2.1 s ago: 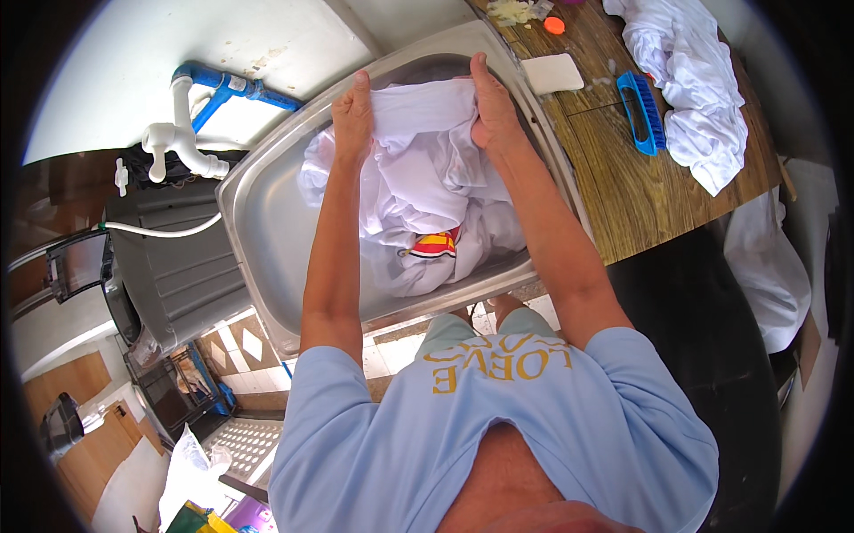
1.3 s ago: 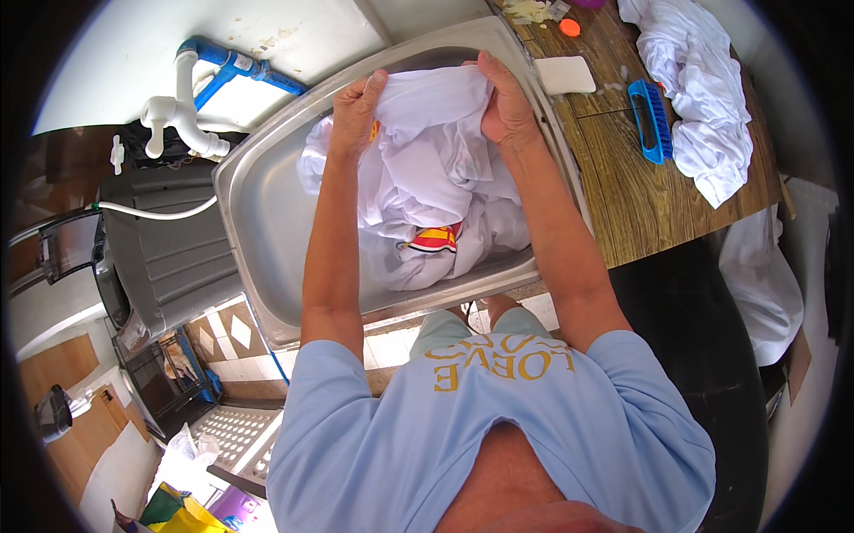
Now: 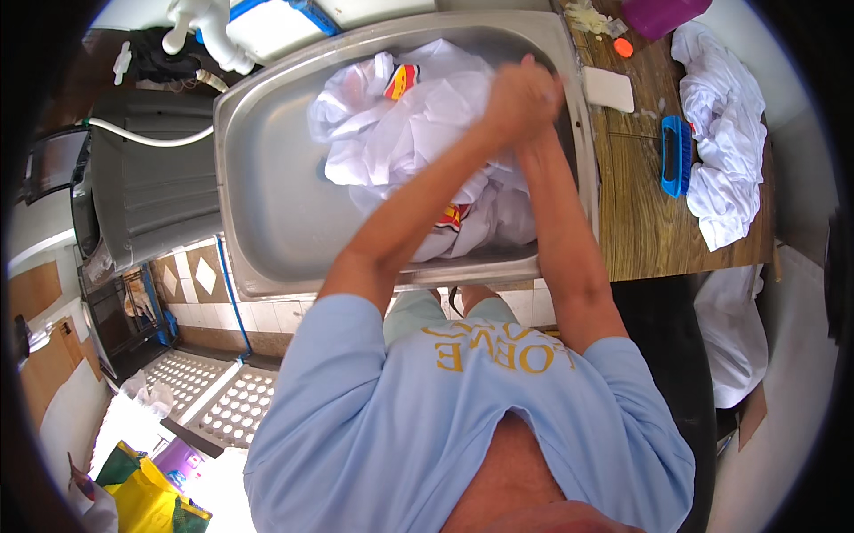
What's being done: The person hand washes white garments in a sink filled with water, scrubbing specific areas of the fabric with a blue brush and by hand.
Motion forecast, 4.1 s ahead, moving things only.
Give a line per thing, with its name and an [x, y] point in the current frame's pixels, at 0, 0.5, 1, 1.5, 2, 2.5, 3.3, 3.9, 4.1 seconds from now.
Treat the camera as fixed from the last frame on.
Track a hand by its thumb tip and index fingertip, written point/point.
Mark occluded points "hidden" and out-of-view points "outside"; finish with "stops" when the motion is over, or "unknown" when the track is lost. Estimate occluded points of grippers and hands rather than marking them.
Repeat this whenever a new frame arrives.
white T-shirt with red and yellow logo: [407, 123] [407, 128] [398, 126] [394, 131] [369, 140] [383, 126] [358, 143] [377, 133] [337, 158]
left hand: [555, 82]/[539, 93] [379, 159]/[373, 149] [320, 103]/[317, 102] [398, 101]/[393, 91] [286, 114]/[279, 111] [436, 179]/[430, 169] [337, 169]/[358, 127] [265, 160]/[302, 144] [169, 180]/[209, 131]
right hand: [548, 67]/[523, 57] [453, 150]/[462, 140] [489, 68]/[493, 75] [390, 42]/[400, 32] outside [489, 125]/[497, 112] [435, 129]/[445, 108] [489, 76]/[474, 75] [504, 47]/[486, 38]

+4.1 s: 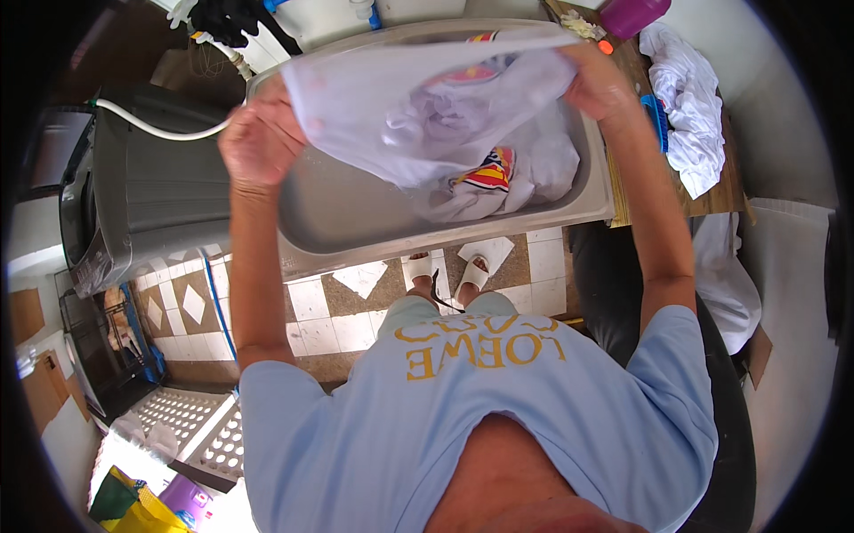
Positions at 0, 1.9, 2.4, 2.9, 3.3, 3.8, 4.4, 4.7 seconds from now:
white T-shirt with red and yellow logo: [424, 109] [484, 99] [437, 100] [390, 105] [387, 155] [375, 137] [382, 163] [381, 150]
left hand: [247, 103]/[301, 66] [305, 45]/[324, 41] unknown

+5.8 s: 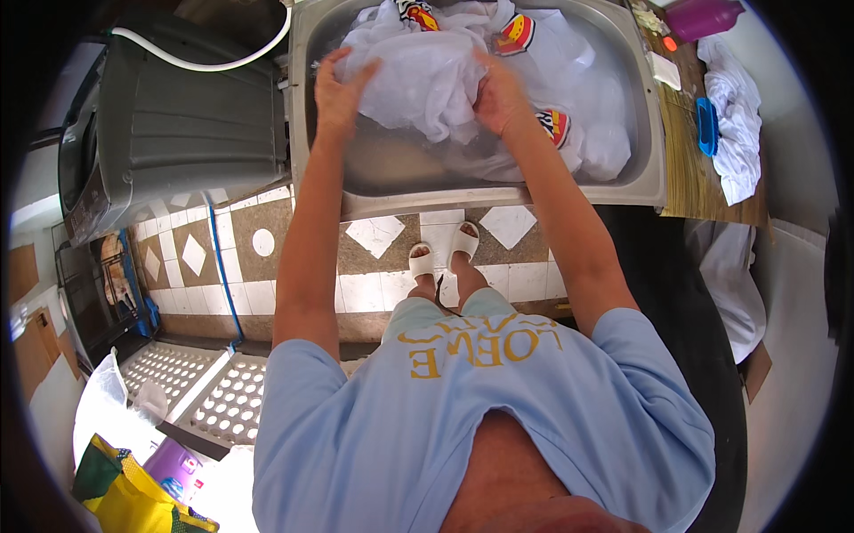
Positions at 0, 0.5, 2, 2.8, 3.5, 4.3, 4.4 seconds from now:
white T-shirt with red and yellow logo: [420, 80] [439, 52] [422, 102] [408, 64] [432, 114] [489, 27] [504, 27]
left hand: [391, 75]/[358, 51] [398, 69]/[381, 39] [385, 44]/[368, 47] outside [419, 55]/[416, 40] [472, 76]/[413, 28] [463, 67]/[433, 34]
right hand: [464, 59]/[457, 56] [504, 38]/[470, 24] [432, 44]/[436, 40] outside [435, 54]/[427, 26] unknown

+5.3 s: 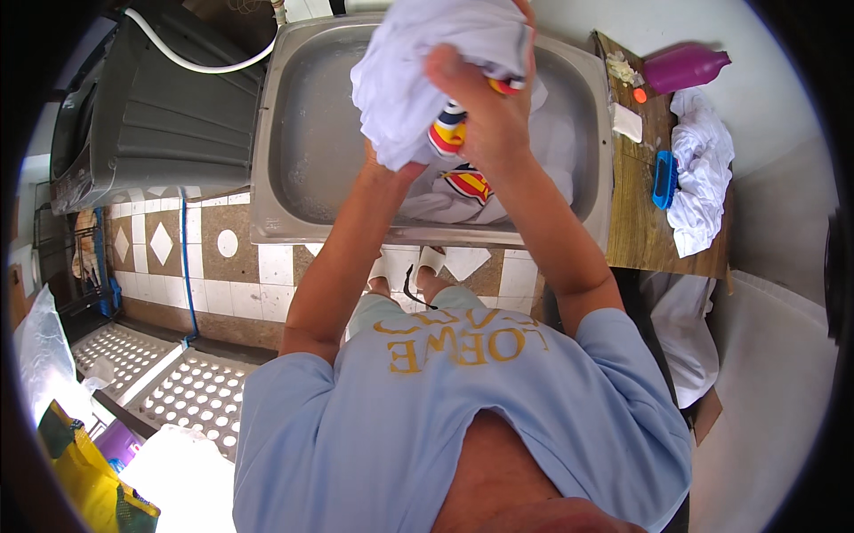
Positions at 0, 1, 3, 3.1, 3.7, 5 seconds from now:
white T-shirt with red and yellow logo: [434, 80] [489, 109] [440, 109] [436, 111] hidden hidden
white T-shirt with red and yellow logo: [425, 77] [425, 77] [425, 77] [425, 77] [425, 77] [438, 92]
left hand: [401, 83]/[433, 70] [437, 73]/[456, 74] [487, 164]/[495, 156] [482, 165]/[491, 157] unknown
right hand: [445, 61]/[481, 1] [576, 110]/[509, 69] [387, 104]/[417, 99] [382, 107]/[412, 100] [364, 10]/[355, 32] [473, 65]/[479, 58]

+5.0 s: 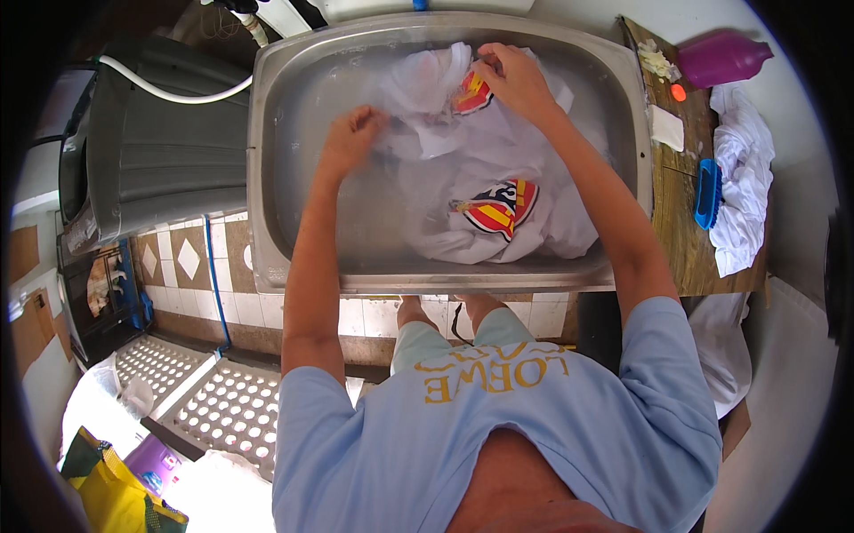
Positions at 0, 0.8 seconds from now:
left hand: [380, 122]/[386, 120] [370, 98]/[374, 99]
right hand: [482, 66]/[488, 57] [470, 120]/[466, 109]

